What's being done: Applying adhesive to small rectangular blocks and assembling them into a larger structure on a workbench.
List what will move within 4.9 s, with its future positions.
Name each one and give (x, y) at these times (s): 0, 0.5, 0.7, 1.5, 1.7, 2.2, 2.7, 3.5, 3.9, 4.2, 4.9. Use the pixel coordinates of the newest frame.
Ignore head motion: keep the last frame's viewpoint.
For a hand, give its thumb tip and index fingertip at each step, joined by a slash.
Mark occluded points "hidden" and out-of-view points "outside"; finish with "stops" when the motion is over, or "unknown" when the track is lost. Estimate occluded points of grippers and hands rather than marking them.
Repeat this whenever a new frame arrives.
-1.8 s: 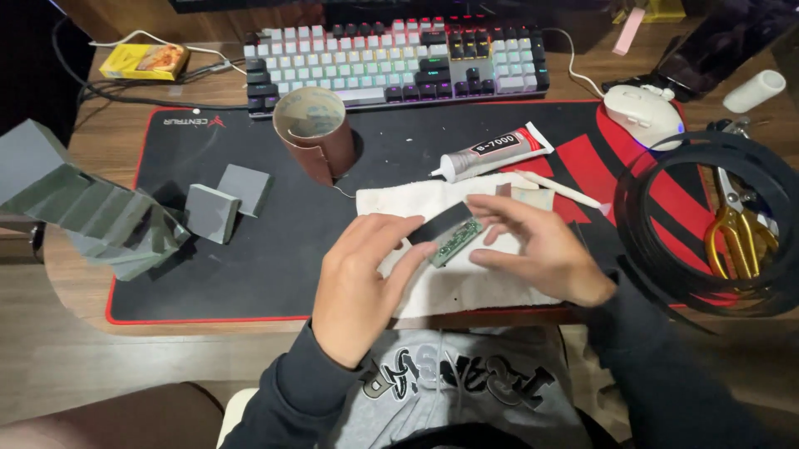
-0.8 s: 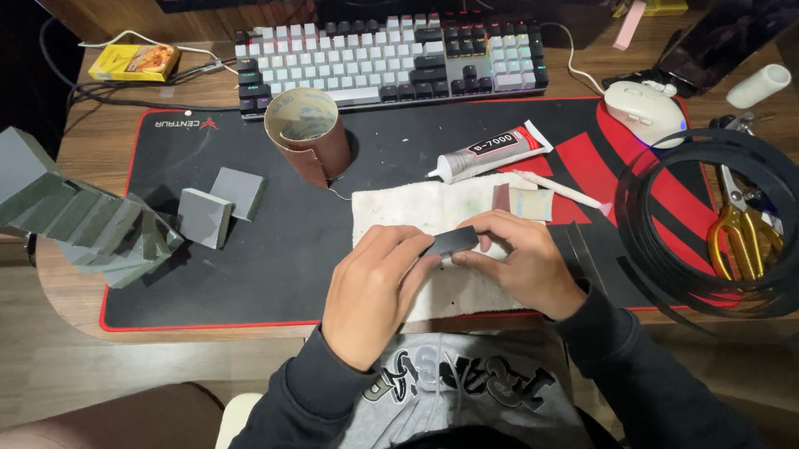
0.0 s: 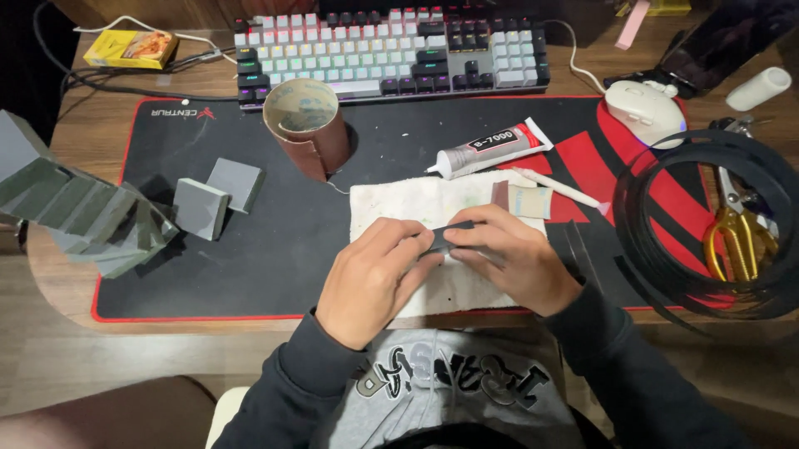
black plastic strip: (442, 238) (441, 240) (440, 241) (443, 245) (445, 236) (444, 239) (448, 257) (447, 265) (441, 259) (441, 257) (445, 276)
gray block with green edges: hidden hidden hidden hidden hidden hidden (448, 251) (448, 237) (444, 232) (445, 231) (446, 248)
left hand: (434, 255)/(431, 245) (441, 253)/(435, 251) (441, 252)/(432, 252) (441, 250)/(432, 253) (441, 252)/(432, 255) (449, 254)/(437, 240) (445, 273)/(431, 250) (438, 252)/(436, 238) (438, 247)/(437, 190) (438, 250)/(436, 196) (446, 268)/(440, 214)
right hand: (455, 251)/(447, 236) (456, 251)/(450, 239) (451, 252)/(447, 238) (449, 255)/(444, 233) (458, 233)/(465, 180) (449, 239)/(441, 240) (462, 262)/(456, 249) (448, 256)/(452, 199) (441, 248)/(453, 200) (442, 243)/(452, 199) (439, 275)/(452, 215)

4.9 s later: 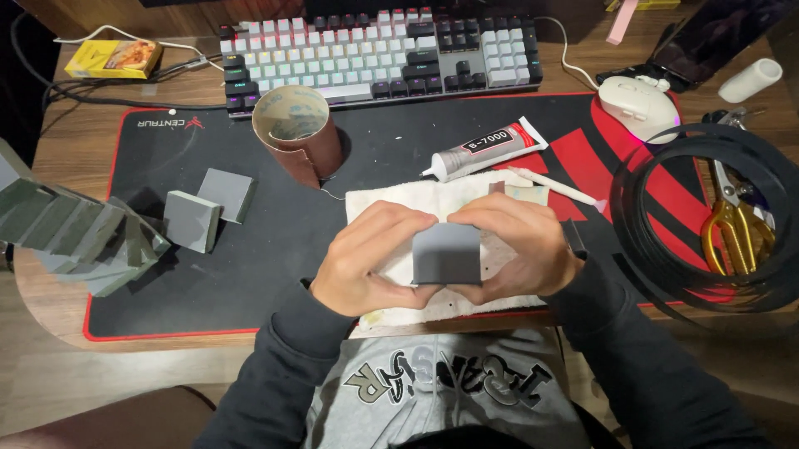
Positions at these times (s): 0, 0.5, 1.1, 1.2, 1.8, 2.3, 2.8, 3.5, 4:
black plastic strip: (446, 283) (444, 240) (474, 225) (483, 228) (472, 233) (457, 262) (450, 252) stops
gray block with green edges: (446, 254) (443, 225) (463, 212) (471, 215) (464, 216) (449, 242) (445, 235) stops
left hand: (446, 274)/(438, 221) (439, 249)/(425, 212) (475, 244)/(423, 189) (481, 248)/(435, 197) (469, 248)/(432, 184) (448, 269)/(437, 220) stops
right hand: (440, 281)/(450, 221) (442, 249)/(442, 215) (471, 230)/(457, 194) (482, 233)/(465, 193) (475, 241)/(465, 203) (453, 272)/(445, 222) (444, 265)/(436, 218) (450, 264)/(443, 227) (452, 260)/(448, 234)

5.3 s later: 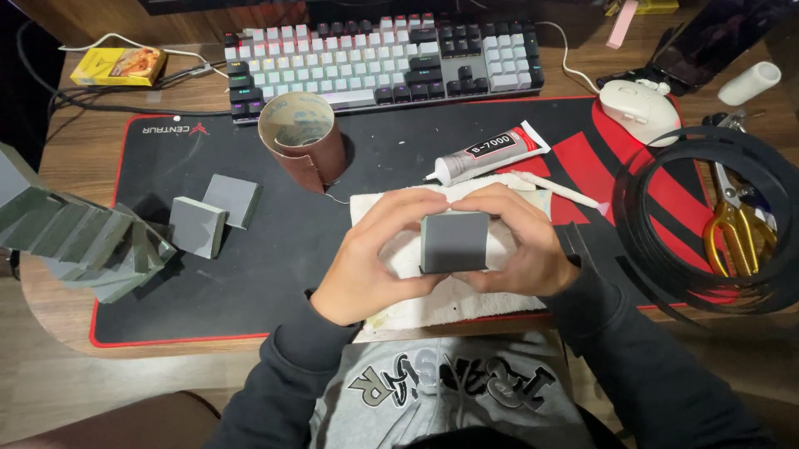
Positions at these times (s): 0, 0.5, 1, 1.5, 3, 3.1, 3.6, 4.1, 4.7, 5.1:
black plastic strip: (453, 272) (448, 269) (450, 271) (452, 277) (455, 282) (455, 282) (466, 302) (467, 294) (460, 288) (465, 296)
gray block with green edges: (453, 242) (449, 241) (451, 242) (453, 247) (454, 252) (454, 252) (466, 266) (467, 257) (459, 254) (466, 263)
left hand: (446, 273)/(450, 205) (441, 266)/(444, 208) (446, 270)/(444, 208) (447, 277)/(443, 214) (451, 282)/(446, 219) (453, 284)/(446, 219) (469, 302)/(452, 229) (461, 286)/(453, 221) (450, 281)/(445, 218) (462, 299)/(455, 229)
right hand: (443, 266)/(453, 201) (443, 266)/(456, 196) (445, 264)/(457, 203) (444, 267)/(458, 209) (447, 276)/(456, 216) (445, 277)/(456, 214) (477, 314)/(473, 223) (475, 299)/(474, 216) (460, 296)/(466, 210) (471, 299)/(474, 221)

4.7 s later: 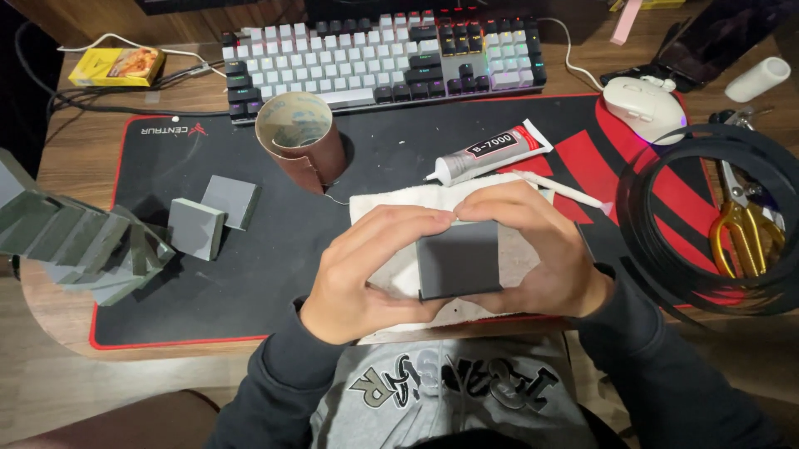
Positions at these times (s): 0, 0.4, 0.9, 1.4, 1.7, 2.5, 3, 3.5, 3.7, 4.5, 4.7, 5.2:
black plastic strip: (459, 294) (465, 303) (467, 306) (462, 287) (462, 247) (475, 242) hidden hidden hidden hidden hidden hidden
gray block with green edges: (458, 259) (465, 269) (467, 270) (463, 253) (461, 228) (469, 260) (447, 291) (350, 238) (362, 239) (442, 263) (443, 266) (442, 257)
B-7000 glue tube: (493, 150) (493, 150) (493, 150) (493, 150) (493, 150) (493, 150) (493, 150) (465, 168) (458, 172) (476, 144) stops
left hand: (449, 286)/(444, 224) (461, 306)/(454, 235) (461, 307)/(454, 236) (459, 290)/(447, 214) (447, 276)/(421, 169) (445, 261)/(465, 257) (437, 343)/(450, 265) (359, 253)/(335, 205) (379, 265)/(349, 206) (451, 293)/(430, 229) (442, 293)/(429, 226) (447, 294)/(428, 221)
right hand: (460, 303)/(466, 214) (471, 306)/(474, 226) (466, 297)/(478, 227) (448, 287)/(467, 218) (468, 254)/(463, 211) (470, 252)/(458, 291) (471, 263)/(450, 321) (494, 178)/(449, 141) (487, 171)/(444, 162) (483, 314)/(450, 190) (468, 332)/(447, 217) (447, 307)/(443, 216)

